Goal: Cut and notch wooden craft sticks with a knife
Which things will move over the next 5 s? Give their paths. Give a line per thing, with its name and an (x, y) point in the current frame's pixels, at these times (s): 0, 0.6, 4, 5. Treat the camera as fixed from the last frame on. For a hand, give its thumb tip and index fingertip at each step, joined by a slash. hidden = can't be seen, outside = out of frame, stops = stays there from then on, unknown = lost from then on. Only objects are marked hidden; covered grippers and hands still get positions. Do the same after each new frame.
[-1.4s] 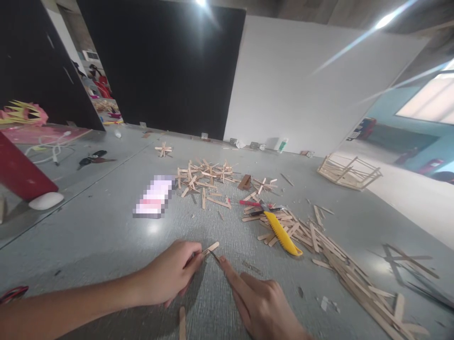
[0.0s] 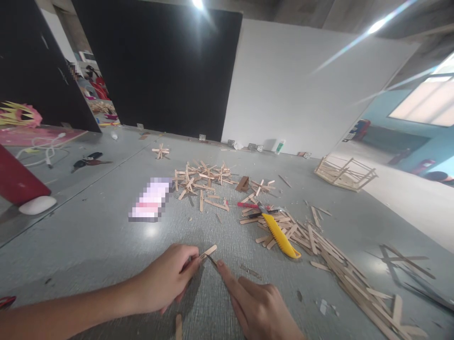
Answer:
wooden craft stick with a slot: (204, 255) (202, 255) (204, 264) (200, 264)
left hand: (209, 259)/(194, 278) (209, 259)/(192, 278) (208, 269)/(198, 279) (205, 270)/(209, 267)
right hand: (238, 290)/(219, 264) (243, 297)/(223, 265) (241, 272)/(221, 272) (231, 275)/(221, 282)

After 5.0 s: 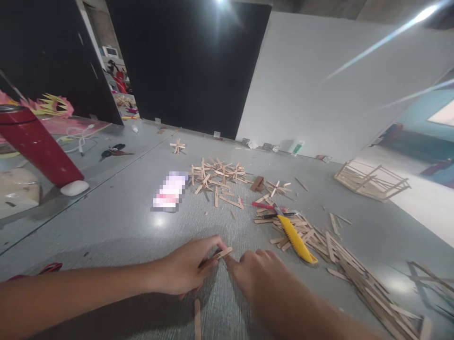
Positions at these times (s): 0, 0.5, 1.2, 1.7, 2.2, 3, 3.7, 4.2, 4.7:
wooden craft stick with a slot: (216, 257) (218, 255) (217, 255) (218, 250) (218, 252) (218, 253) (222, 265) (218, 247) (218, 252)
left hand: (222, 262)/(225, 261) (221, 264)/(225, 261) (220, 262)/(224, 256) (222, 261)/(223, 255) (221, 263)/(223, 255) (224, 264)/(222, 256) (209, 276)/(219, 271) (211, 252)/(212, 279) (214, 256)/(211, 280)
right hand: (247, 270)/(236, 276) (248, 268)/(238, 275) (248, 258)/(238, 266) (248, 258)/(238, 264) (244, 252)/(236, 260) (246, 255)/(237, 264) (243, 277)/(229, 265) unknown

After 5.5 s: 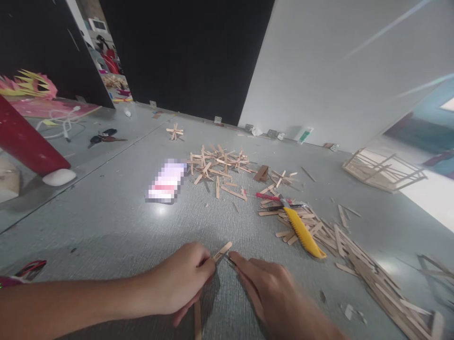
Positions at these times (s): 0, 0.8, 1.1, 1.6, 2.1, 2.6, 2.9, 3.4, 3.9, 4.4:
wooden craft stick with a slot: (216, 256) (216, 250) (216, 242) stops
small craft knife: (235, 266) (229, 259) (226, 252) stops
left hand: (216, 267)/(202, 287) (222, 252)/(210, 276) (220, 247)/(202, 268) (224, 248)/(204, 265) (222, 246)/(204, 265) (222, 249)/(205, 266) (223, 249)/(207, 267) (223, 250)/(205, 266) stops
right hand: (245, 270)/(224, 255) (250, 276)/(225, 247) (249, 270)/(224, 240) (247, 270)/(225, 241) stops

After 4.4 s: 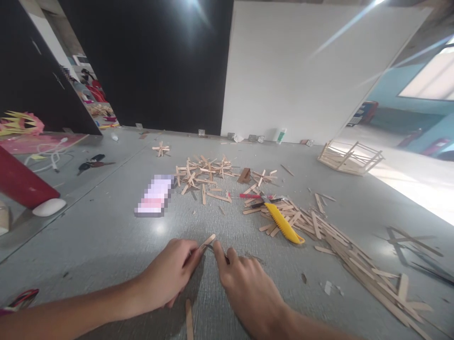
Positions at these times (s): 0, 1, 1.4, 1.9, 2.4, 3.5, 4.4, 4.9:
wooden craft stick with a slot: (204, 246) (204, 245) (191, 225) (188, 233) (189, 232) (196, 254) (199, 262) (200, 262)
left hand: (207, 248)/(193, 270) (210, 248)/(195, 269) (193, 230)/(196, 242) (186, 235)/(199, 248) (186, 234)/(198, 251) (189, 255)/(182, 282) (191, 264)/(183, 293) (192, 262)/(184, 293)
right hand: (238, 268)/(216, 243) (238, 267)/(217, 242) (226, 259)/(216, 243) stops

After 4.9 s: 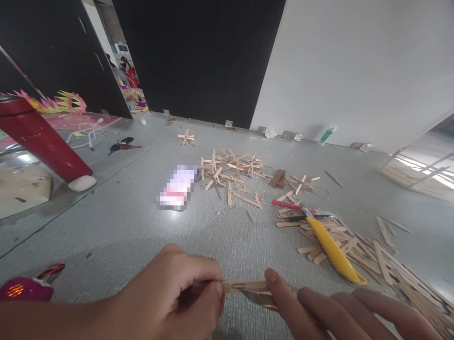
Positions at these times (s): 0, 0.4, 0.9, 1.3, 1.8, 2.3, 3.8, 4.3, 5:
wooden craft stick with a slot: (231, 287) (232, 277) (226, 268) stops
small craft knife: hidden hidden (246, 275) (249, 273) (254, 268) (250, 271) stops
left hand: (222, 287)/(209, 326) (225, 275)/(217, 306) (223, 269)/(214, 291) (221, 271)/(213, 292) (222, 271)/(212, 287) (218, 270)/(211, 289) (225, 264)/(218, 271) stops

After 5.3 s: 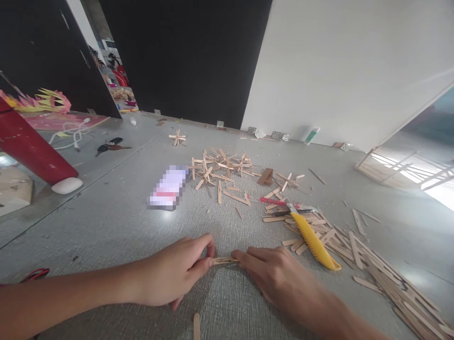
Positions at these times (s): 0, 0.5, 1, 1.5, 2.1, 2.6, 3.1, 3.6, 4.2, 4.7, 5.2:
right hand: (249, 264)/(235, 264) (250, 264)/(236, 262) (247, 263)/(235, 261) (248, 264)/(236, 262) (246, 265)/(234, 262) (253, 277)/(236, 264) (249, 264)/(242, 266) (243, 257)/(238, 260) (240, 260)/(239, 270) (232, 274)/(238, 286) (239, 245)/(239, 253)

